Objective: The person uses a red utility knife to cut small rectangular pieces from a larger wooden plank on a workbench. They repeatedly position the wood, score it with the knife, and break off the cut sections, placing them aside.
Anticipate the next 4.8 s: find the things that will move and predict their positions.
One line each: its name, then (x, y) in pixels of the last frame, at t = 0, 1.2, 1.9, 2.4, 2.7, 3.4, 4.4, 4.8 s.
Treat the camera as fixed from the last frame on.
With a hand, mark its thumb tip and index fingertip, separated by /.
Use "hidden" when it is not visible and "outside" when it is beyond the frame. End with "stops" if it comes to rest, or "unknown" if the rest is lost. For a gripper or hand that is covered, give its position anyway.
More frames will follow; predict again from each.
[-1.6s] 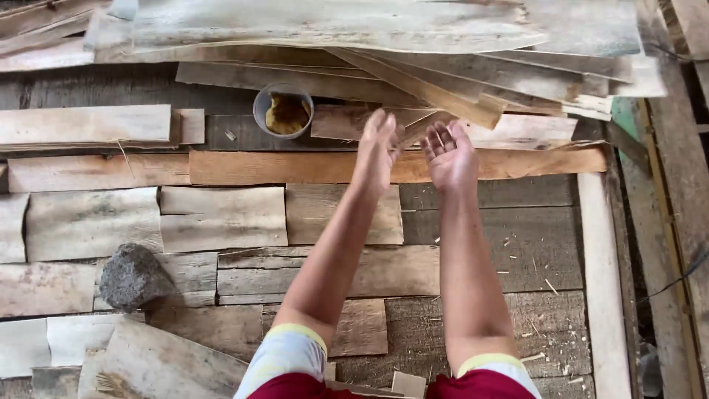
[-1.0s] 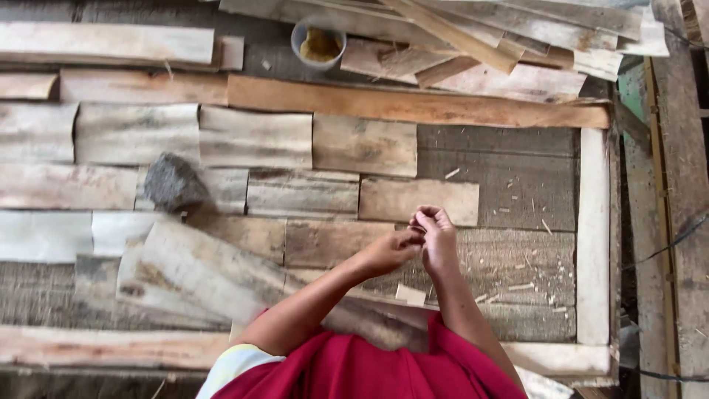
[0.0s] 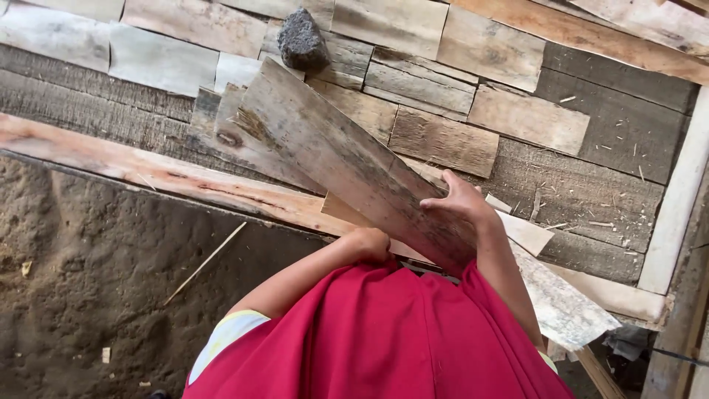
bunch of long pale veneer strips: (427, 213) (480, 230) (671, 231) (662, 225) (639, 257) stops
red utility knife: hidden hidden (431, 192) (431, 192) (431, 192) (426, 187) (496, 175) (531, 205)
dark weathered veneer plank: (208, 133) (208, 133) (208, 133) (208, 133) (208, 133) (311, 150) (329, 150) (341, 146)
left hand: (391, 257)/(381, 254) (440, 223)/(445, 211) (623, 253)/(621, 225) (648, 239)/(638, 207) (562, 232)/(580, 212) (380, 180)/(387, 163) (392, 137)/(392, 122) (433, 131)/(428, 124)
right hand: (420, 206)/(439, 185) (486, 182)/(504, 164) (705, 260)/outside (674, 249)/(694, 248) (590, 211)/(598, 201) (425, 207)/(437, 195) (466, 180)/(478, 181) (505, 211)/(516, 216)

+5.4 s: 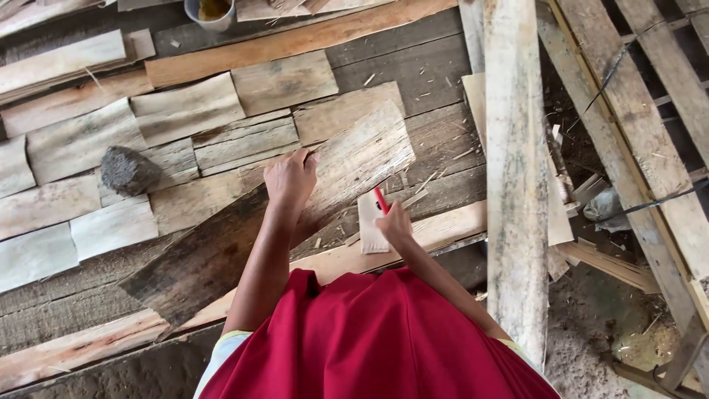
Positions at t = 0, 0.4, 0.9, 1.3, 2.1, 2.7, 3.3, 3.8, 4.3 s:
red utility knife: (383, 204) (382, 212) (515, 170) (479, 178) (408, 185) (419, 189) (404, 197) (433, 171) (418, 162)
small pale rectangular wood template: (372, 223) (371, 224) (489, 168) (456, 184) (384, 181) stops
dark weathered veneer plank: (271, 219) (306, 214) (346, 205) (366, 200) (370, 188) (368, 193) stops
left hand: (314, 156)/(308, 154) (339, 149)/(335, 149) (367, 158)/(377, 153) (380, 164)/(387, 154) (392, 208)/(379, 176) (398, 209)/(380, 177) (397, 212)/(381, 178) stops
right hand: (375, 222)/(388, 211) (373, 224)/(387, 210) (493, 173)/(498, 175) (461, 185)/(469, 182) (407, 199)/(411, 188) (411, 204)/(415, 195) (409, 212)/(399, 191) (418, 184)/(422, 180) (412, 173)/(415, 173)

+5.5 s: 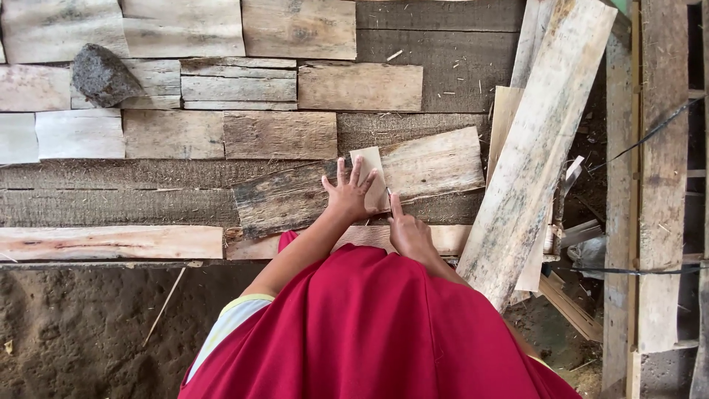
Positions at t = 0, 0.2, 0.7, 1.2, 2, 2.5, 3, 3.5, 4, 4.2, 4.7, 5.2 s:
red utility knife: (392, 201) (394, 210) (390, 167) (384, 171) (401, 213) (381, 161) (386, 185) (391, 217) (381, 162) (382, 164) (386, 194) (394, 178)
right hand: (389, 219)/(394, 195) (392, 235)/(397, 208) (390, 184)/(395, 159) (381, 190)/(384, 166) (401, 235)/(403, 210) (386, 179)/(386, 154) (390, 207)/(388, 182) (393, 241)/(395, 216) (383, 180)/(385, 154) (382, 181)/(385, 156) (388, 213)/(391, 191) (395, 196)/(398, 173)

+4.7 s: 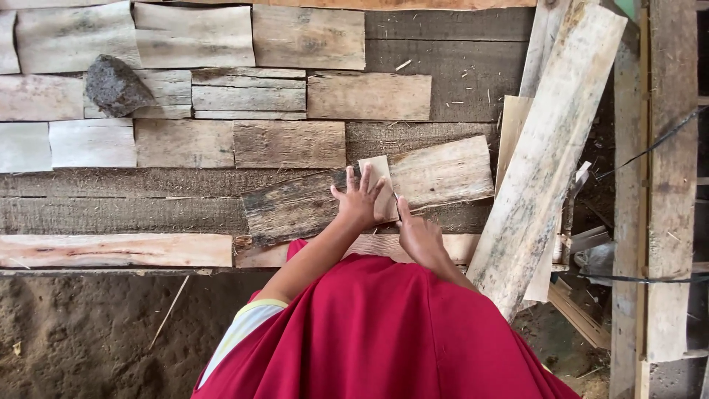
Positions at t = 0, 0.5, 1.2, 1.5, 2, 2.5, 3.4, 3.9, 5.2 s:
red utility knife: (398, 203) (406, 187) (393, 183) (397, 210) (469, 167) (499, 139) (502, 135) (397, 168) (479, 199)
dark weathered veneer plank: (362, 192) (362, 192) (362, 192) (362, 192) (361, 192) (362, 192) (360, 194) (316, 206) (315, 208)
right hand: (400, 222)/(402, 200) (407, 205)/(410, 181) (394, 201)/(397, 177) (402, 232)/(405, 208) (466, 183)/(468, 178) (487, 157)/(497, 149) (494, 157)/(503, 147) (396, 183)/(401, 163) (449, 202)/(464, 199)

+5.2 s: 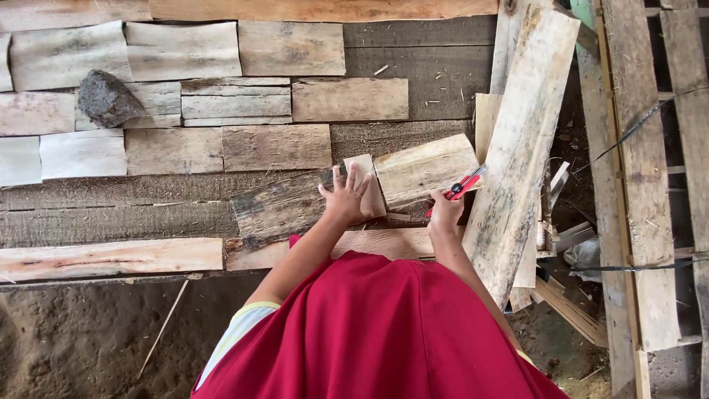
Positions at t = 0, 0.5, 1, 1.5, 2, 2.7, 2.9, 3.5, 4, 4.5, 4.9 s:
red utility knife: (458, 190) (476, 185) (378, 185) (393, 177) (400, 178) (386, 147) (431, 135) (405, 181) (438, 167) (410, 175) (389, 193)
small pale rectangular wood template: (367, 186) (365, 187) (363, 187) (367, 192) (379, 188) (379, 203) (379, 203) (400, 178) (418, 161) (388, 178) (378, 177)
dark weathered veneer plank: (301, 206) (298, 208) (301, 203) (308, 207) (313, 193) (341, 162) (392, 94) (330, 170) (318, 181) (342, 189) (337, 190)
light rectangular veneer piece: (427, 172) (500, 185) stops
left hand: (372, 217)/(368, 178) (354, 201)/(348, 176) (265, 211)/(240, 188) (244, 196)/(238, 193) (249, 165)/(254, 161) (317, 145)/(311, 124) (311, 153)/(265, 128) (309, 161)/(312, 150) (300, 170)/(306, 161) (329, 171)/(336, 159) (366, 198)/(368, 166)
right hand: (430, 194)/(444, 191) (458, 193)/(474, 191) (372, 206)/(388, 191) (376, 201)/(391, 189) (397, 185)/(409, 179) (376, 163)/(380, 147) (404, 142)/(414, 140) (386, 187)/(411, 174) (427, 175)/(445, 159) (400, 188)/(411, 176) (380, 210)/(396, 181)

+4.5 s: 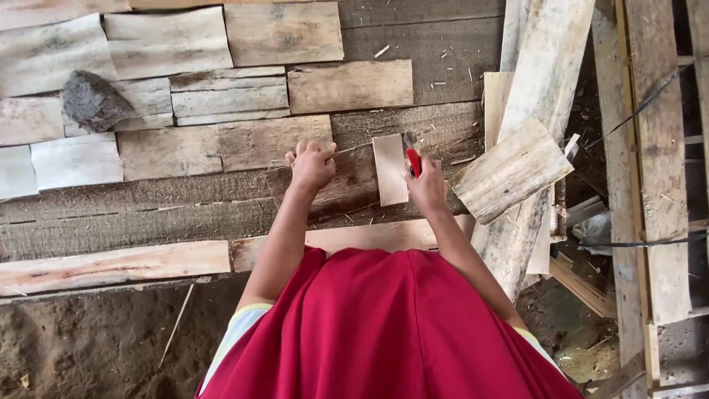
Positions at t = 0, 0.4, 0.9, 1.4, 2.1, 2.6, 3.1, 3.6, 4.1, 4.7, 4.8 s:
red utility knife: (414, 162) (393, 183) (391, 190) (422, 178) (418, 175) (398, 158) (399, 163) (387, 153) (388, 152) (388, 157) (388, 161)
small pale rectangular wood template: (391, 170) (381, 170) (377, 167) (379, 171) (379, 172) (378, 170) stops
left hand: (329, 162)/(335, 148) (369, 189)/(369, 155) (379, 205)/(372, 160) (378, 206)/(373, 161) (381, 199)/(377, 160) stops
right hand: (403, 177)/(415, 163) (384, 202)/(399, 170) (390, 205)/(395, 172) (409, 193)/(411, 179) (401, 187)/(415, 174) (389, 169)/(401, 165) (388, 169)/(400, 165) (380, 168)/(391, 157) (384, 164)/(393, 145) (381, 175)/(391, 164) (383, 178)/(392, 169)

